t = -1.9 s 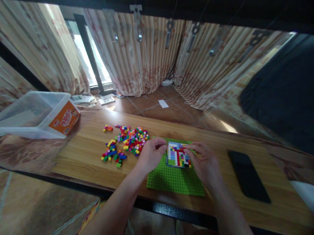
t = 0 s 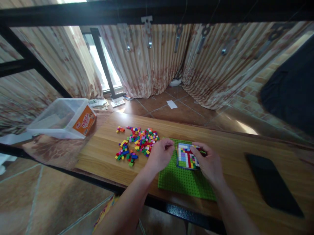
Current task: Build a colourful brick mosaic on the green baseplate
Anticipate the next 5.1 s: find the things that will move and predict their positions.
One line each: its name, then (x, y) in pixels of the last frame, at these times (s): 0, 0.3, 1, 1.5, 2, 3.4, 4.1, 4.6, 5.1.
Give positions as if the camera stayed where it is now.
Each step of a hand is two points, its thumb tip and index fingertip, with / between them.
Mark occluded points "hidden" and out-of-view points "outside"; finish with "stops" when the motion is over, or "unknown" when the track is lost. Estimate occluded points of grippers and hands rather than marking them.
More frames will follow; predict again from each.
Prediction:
small purple brick: hidden hidden (158, 136) (182, 149) (196, 161) (192, 149) hidden hidden hidden
left hand: (172, 147)/(176, 147) (154, 139)/(157, 137) (162, 137)/(165, 138) (184, 152)/(184, 149) (195, 164)/(195, 160) (180, 149)/(180, 144) (162, 136)/(164, 134) (135, 133)/(131, 131) (147, 133)/(148, 131)
right hand: (191, 147)/(191, 144) (198, 145)/(194, 144) (208, 145)/(203, 143) (185, 155)/(181, 149) (197, 162)/(191, 158) (194, 149)/(198, 137) (194, 150)/(195, 142) (196, 150)/(195, 145) (203, 147)/(202, 144)

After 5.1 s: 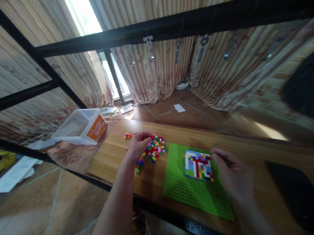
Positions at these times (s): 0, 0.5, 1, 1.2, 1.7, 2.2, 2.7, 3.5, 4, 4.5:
wide red brick: (150, 139) (183, 151) (191, 157) stops
left hand: (153, 139)/(154, 137) (185, 155)/(188, 152) (190, 158)/(192, 159) (190, 155)/(193, 158) (191, 154)/(194, 157) (187, 158)/(193, 156) (188, 158)/(190, 158) (190, 152)/(190, 150) (190, 153)/(193, 153) (186, 150)/(188, 150)
right hand: (212, 154)/(211, 150) (221, 154)/(218, 151) (215, 156)/(211, 153) (214, 157)/(208, 154) (200, 161)/(195, 155) (197, 158)/(193, 153) (197, 160)/(194, 155) (200, 155)/(201, 148) (195, 153)/(195, 149) (197, 155)/(196, 149)

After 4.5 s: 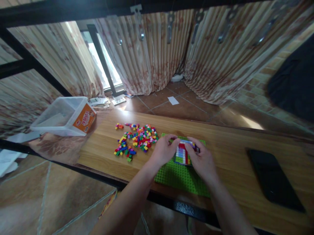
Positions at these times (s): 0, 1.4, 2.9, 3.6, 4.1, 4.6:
small green brick: hidden (185, 145) (178, 144) stops
left hand: (177, 140)/(179, 140) (187, 144)/(189, 145) (175, 143)/(177, 147) (175, 146)/(179, 150) stops
right hand: (187, 143)/(187, 139) (188, 147)/(185, 144) (180, 145)/(177, 145) (181, 143)/(179, 143) stops

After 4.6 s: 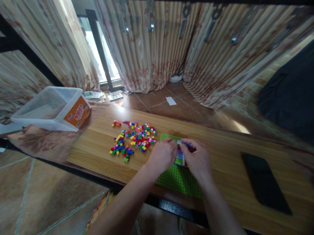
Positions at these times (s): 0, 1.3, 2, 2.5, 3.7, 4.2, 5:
left hand: (177, 147)/(176, 152) (170, 146)/(178, 145) (177, 148)/(180, 139) (178, 150)/(179, 146) (172, 146)/(175, 147) (174, 149)/(176, 153) (173, 154)/(175, 154)
right hand: (182, 144)/(180, 143) (187, 140)/(182, 140) (185, 143)/(181, 141) (184, 143)/(181, 141) (180, 147)/(178, 147) (181, 147)/(179, 146) (182, 145)/(179, 146)

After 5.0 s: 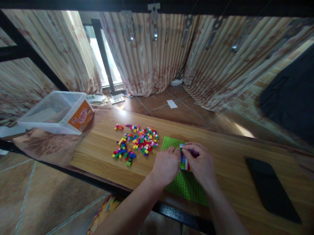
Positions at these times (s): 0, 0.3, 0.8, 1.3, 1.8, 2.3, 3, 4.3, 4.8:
small lilac brick: hidden hidden hidden hidden (173, 145) (181, 152) (204, 148) (189, 148) (187, 147)
left hand: (176, 158)/(178, 157) (176, 157)/(178, 157) (173, 154)/(174, 154) (154, 146)/(155, 148) (171, 147)/(174, 148) (186, 157)/(182, 150) (177, 152)/(180, 155) (174, 153)/(177, 154) (174, 154)/(179, 156)
right hand: (184, 148)/(182, 149) (184, 148)/(182, 149) (183, 151)/(183, 151) (182, 149)/(180, 150) (183, 148)/(180, 145) (183, 155)/(180, 156) (206, 147)/(201, 146) (189, 150)/(187, 146) (187, 148)/(185, 144)

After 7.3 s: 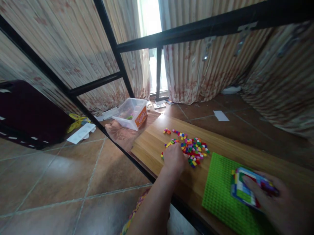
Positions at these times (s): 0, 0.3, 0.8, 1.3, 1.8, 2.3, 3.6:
small red and white brick piece: hidden hidden (233, 177) (254, 183) (280, 183) (261, 180) (253, 177)
left hand: (185, 155)/(182, 152) (183, 154)/(182, 153) (232, 181)/(229, 181) (268, 191)/(254, 187) (247, 168)/(238, 169) (238, 170)/(237, 171) (237, 175)/(240, 178)
right hand: (245, 178)/(252, 178) (245, 177)/(251, 175) (244, 184)/(237, 175) (255, 187)/(248, 185) (289, 190)/(274, 180) (266, 184)/(256, 182) (258, 177)/(253, 172)

